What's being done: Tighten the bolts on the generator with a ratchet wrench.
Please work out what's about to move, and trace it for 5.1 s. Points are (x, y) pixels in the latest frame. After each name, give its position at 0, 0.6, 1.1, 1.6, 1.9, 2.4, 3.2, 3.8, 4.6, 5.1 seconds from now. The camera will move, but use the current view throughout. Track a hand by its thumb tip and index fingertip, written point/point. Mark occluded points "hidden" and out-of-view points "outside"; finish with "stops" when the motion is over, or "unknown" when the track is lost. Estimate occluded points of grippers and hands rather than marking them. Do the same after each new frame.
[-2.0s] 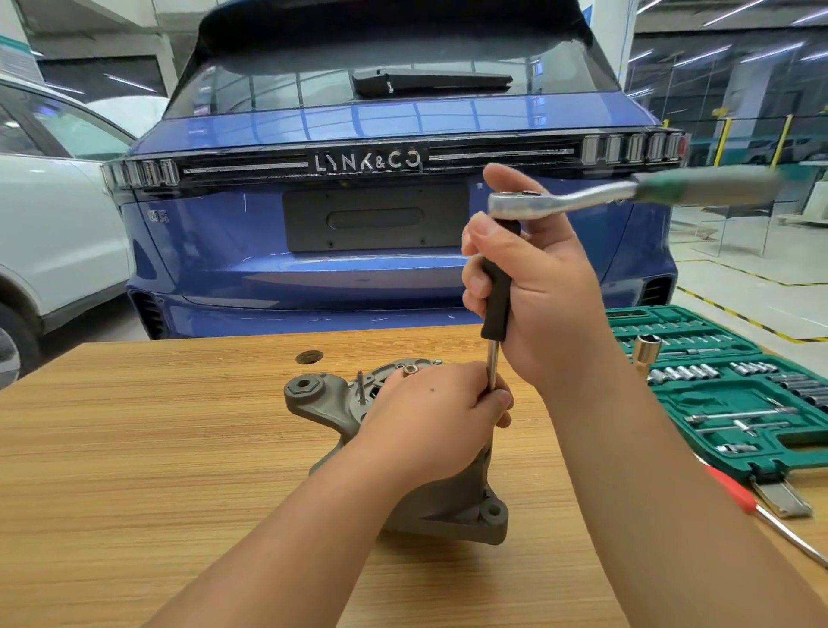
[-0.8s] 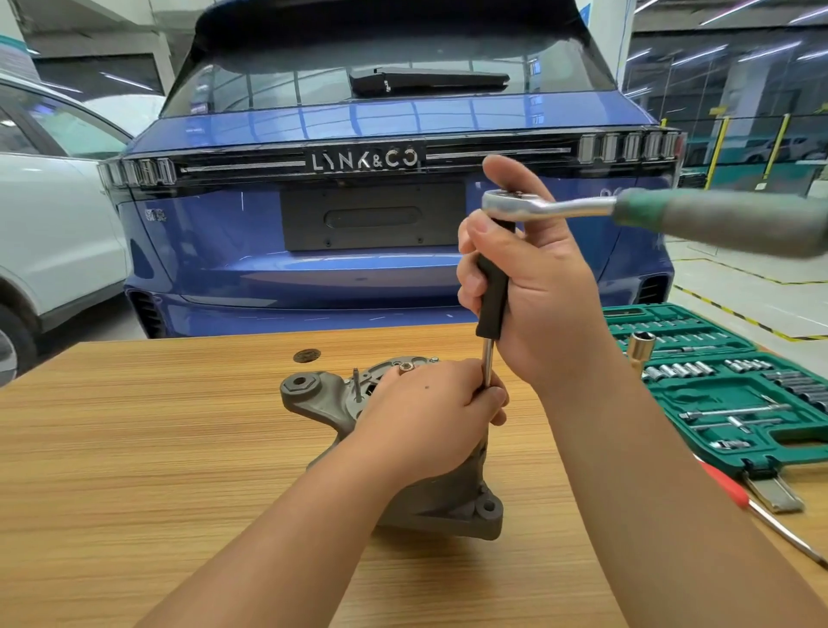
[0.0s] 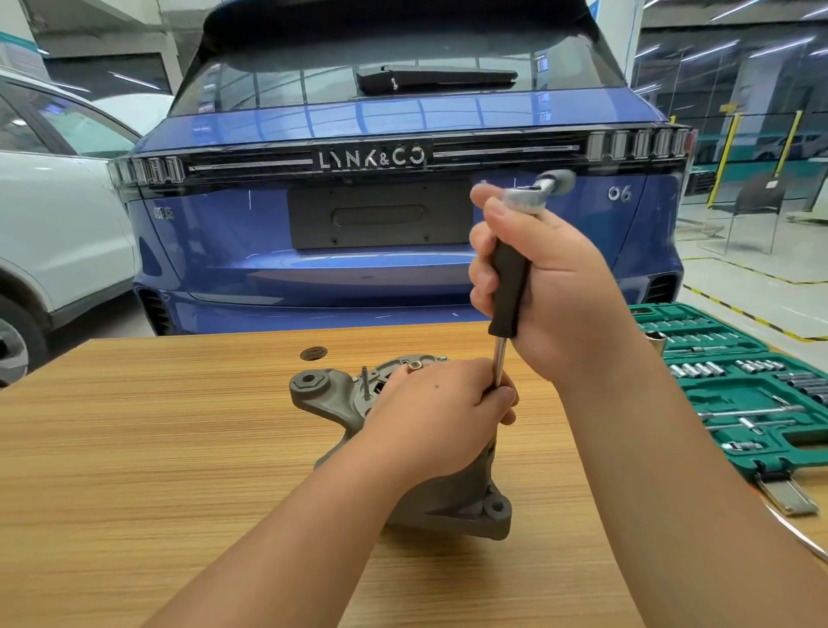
ratchet wrench with green and grey handle: (546, 185) (600, 216) (558, 166) (648, 216) (466, 178) (594, 217) (589, 208) (425, 185) (626, 221) (570, 173)
right hand: (479, 208)/(472, 200) (534, 209)/(472, 173) (476, 222)/(467, 190) (542, 210)/(476, 168) (486, 195)/(493, 218) (487, 223)/(489, 159) (474, 219)/(484, 154) (496, 189)/(484, 213) (543, 195)/(475, 171) (492, 213)/(490, 194)

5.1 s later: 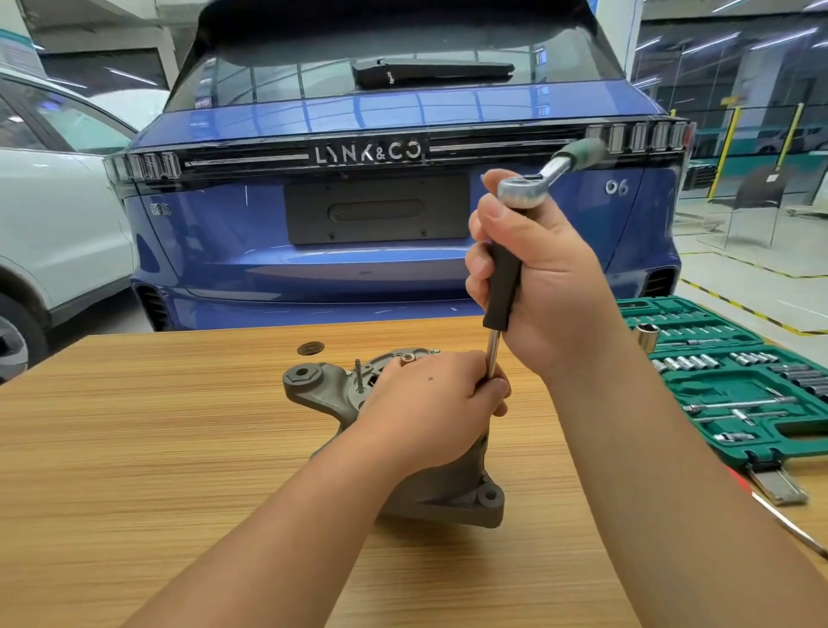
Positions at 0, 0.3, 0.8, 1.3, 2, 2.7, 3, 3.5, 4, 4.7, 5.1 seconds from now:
ratchet wrench with green and grey handle: (559, 164) (652, 198) (721, 141) hidden outside outside (824, 592) (750, 583) hidden hidden (736, 561)
black-handled socket driver: (499, 300) (488, 311) (496, 286) (491, 333) (428, 570) (523, 547) (558, 513) (581, 513) (616, 488) (686, 489) (723, 439)
left hand: (500, 367)/(504, 394) (501, 368)/(505, 391) (508, 346)/(516, 373) (496, 353)/(505, 396) (443, 521)/(451, 520) (488, 501)/(498, 531) (526, 488)/(533, 518) (547, 498)/(559, 522) (586, 473)/(586, 454) (610, 494)/(582, 524) (599, 513)/(573, 542)
right hand: (481, 205)/(480, 186) (478, 193)/(479, 172) (489, 152)/(489, 144) (496, 180)/(497, 208) (525, 418)/(470, 414) (682, 371)/(636, 359) (683, 454)/(644, 424) (666, 474)/(653, 468) (588, 370)/(569, 384) (682, 353)/(655, 375) (756, 353)/(722, 365)

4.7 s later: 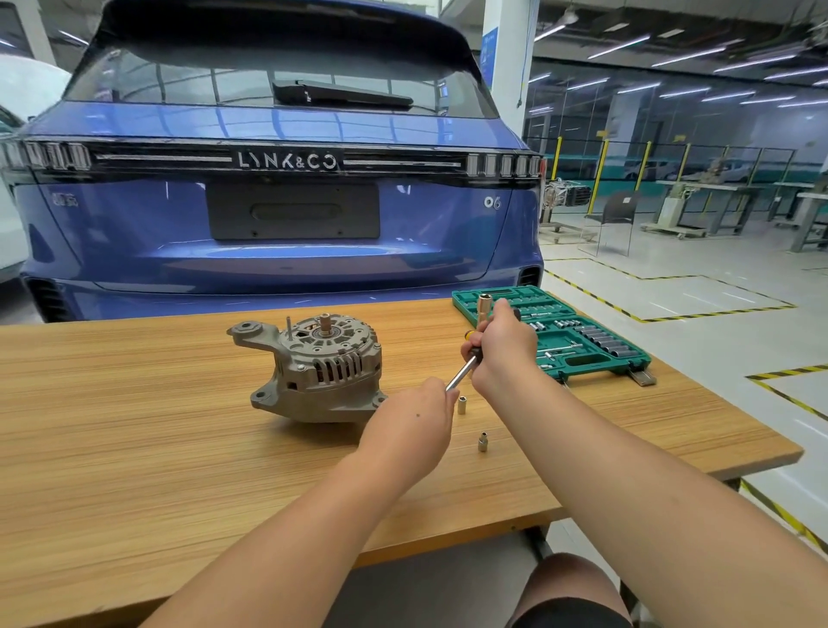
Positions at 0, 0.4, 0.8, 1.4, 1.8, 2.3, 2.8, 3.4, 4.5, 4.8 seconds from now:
black-handled socket driver: (474, 361) (502, 344) (505, 366) (512, 432) (518, 436) (484, 416) stops
small steel socket: hidden hidden (447, 411) (466, 420) (474, 420) stops
grey metal generator (alternator): (325, 368) (325, 368) (325, 368) (325, 368) (325, 368) (325, 368) (325, 368) (329, 370) (319, 391) (313, 391)
left hand: (451, 386)/(438, 408) (445, 396)/(431, 416) (453, 408)/(454, 424) (469, 418)/(466, 404) (473, 423)/(472, 408) (442, 452)/(448, 433) (304, 440)/(304, 440) (275, 306)/(281, 346) (233, 344)/(271, 353) (200, 368)/(270, 360)
right hand: (496, 306)/(481, 319) (535, 305)/(517, 312) (482, 330)/(476, 330) (478, 399)/(488, 397) (472, 395)/(490, 401) (452, 361)/(466, 355) (370, 345)/(380, 342) (351, 335)/(345, 358) (413, 341)/(371, 366) (387, 340)/(362, 365)

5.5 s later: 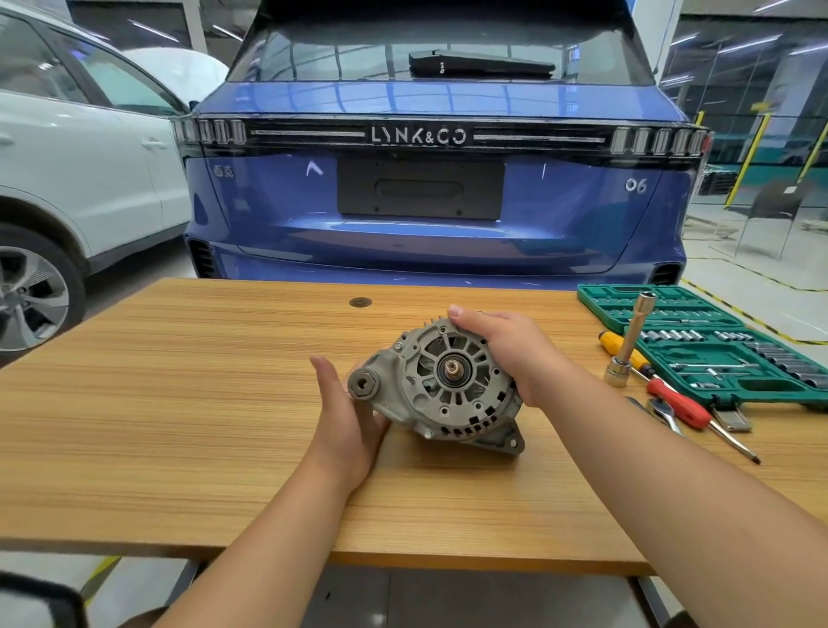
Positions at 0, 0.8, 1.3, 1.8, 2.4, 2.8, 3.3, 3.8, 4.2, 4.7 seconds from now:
grey metal generator (alternator): (448, 385) (445, 391) (444, 411) (445, 403) (449, 401) (450, 399) (462, 406) (457, 397) (460, 397) (471, 413)
left hand: (321, 348)/(396, 347) (373, 395)/(390, 370) (393, 425)/(387, 370) (405, 421)/(394, 362) (389, 357)/(393, 380) (404, 347)/(438, 384) (421, 345)/(416, 366) (429, 341)/(417, 354) (431, 349)/(421, 345) (420, 364)/(418, 352)
right hand: (444, 309)/(457, 331) (445, 325)/(463, 319) (448, 367)/(463, 326) (446, 371)/(463, 327) (477, 318)/(484, 371) (452, 326)/(448, 363) (491, 346)/(477, 365) (492, 362)/(494, 357) (498, 381)/(505, 359) (520, 359)/(501, 363)

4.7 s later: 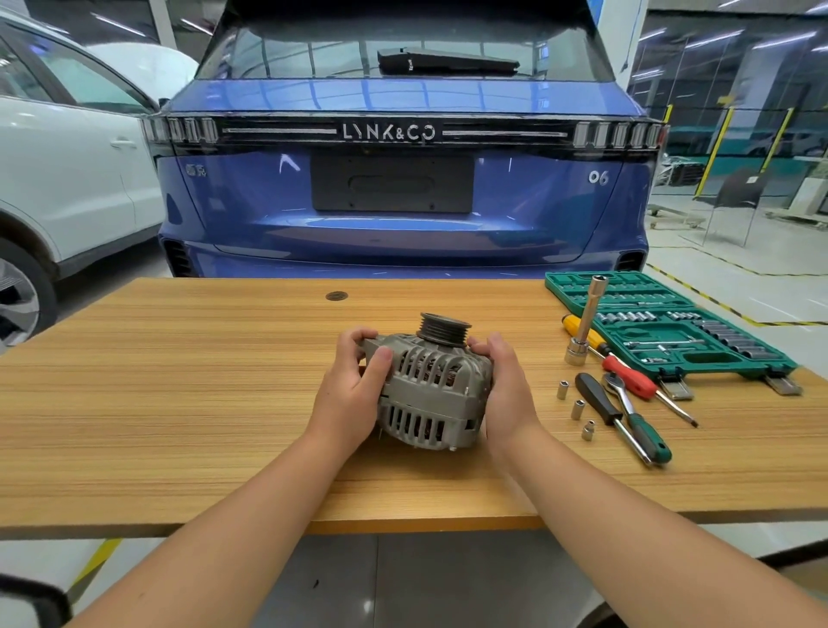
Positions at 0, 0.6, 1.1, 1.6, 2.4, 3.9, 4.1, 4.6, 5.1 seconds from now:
grey metal generator (alternator): (433, 388) (435, 393) (428, 404) (409, 418) (429, 420) (440, 418) (433, 419) (417, 421) (404, 417)
left hand: (384, 345)/(383, 335) (388, 335)/(406, 349) (366, 353)/(382, 358) (326, 362)/(381, 362) (358, 351)/(393, 359) (396, 356)/(404, 383) (386, 360)/(396, 381) (369, 371)/(393, 379) (357, 350)/(390, 371)
right hand: (476, 337)/(463, 343) (471, 358)/(447, 369) (493, 330)/(446, 343) (470, 347)/(460, 353) (484, 373)/(458, 372) (493, 378)/(454, 370) (480, 381)/(445, 375) (465, 381)/(440, 378) (478, 354)/(449, 374)

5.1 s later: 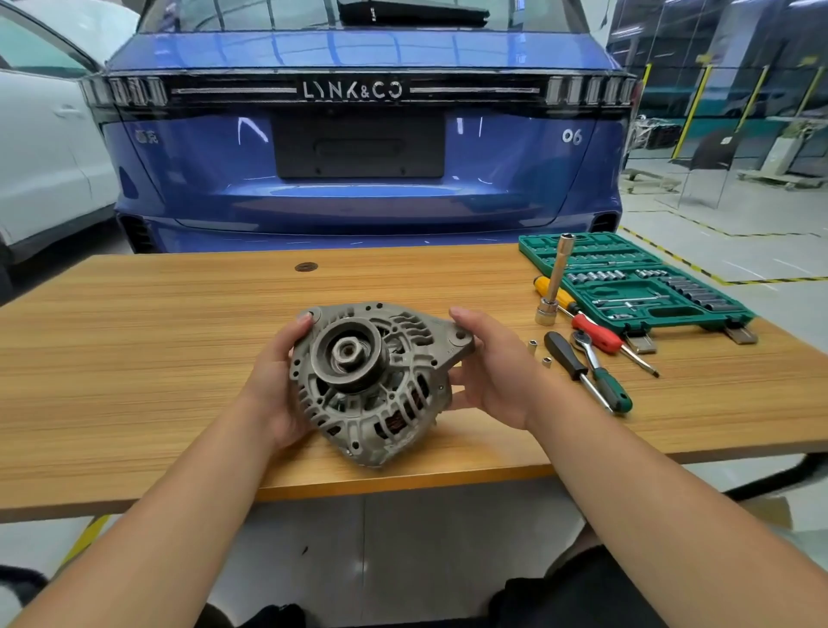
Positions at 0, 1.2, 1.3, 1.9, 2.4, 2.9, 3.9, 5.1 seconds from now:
grey metal generator (alternator): (370, 381) (387, 384) (395, 383) (396, 358) (389, 352) (394, 342) (407, 350) (449, 339)
left hand: (319, 316)/(356, 336) (326, 317)/(369, 334) (334, 313)/(377, 333) (338, 301)/(370, 320) (333, 279)/(369, 309) (319, 273)/(372, 300) (309, 283)/(356, 280) (420, 275)/(402, 247)
right hand: (441, 314)/(415, 336) (458, 316)/(429, 338) (476, 310)/(424, 338) (443, 299)/(412, 314) (426, 282)/(404, 304) (440, 274)/(429, 296) (464, 299)/(447, 313) (508, 319)/(476, 318)

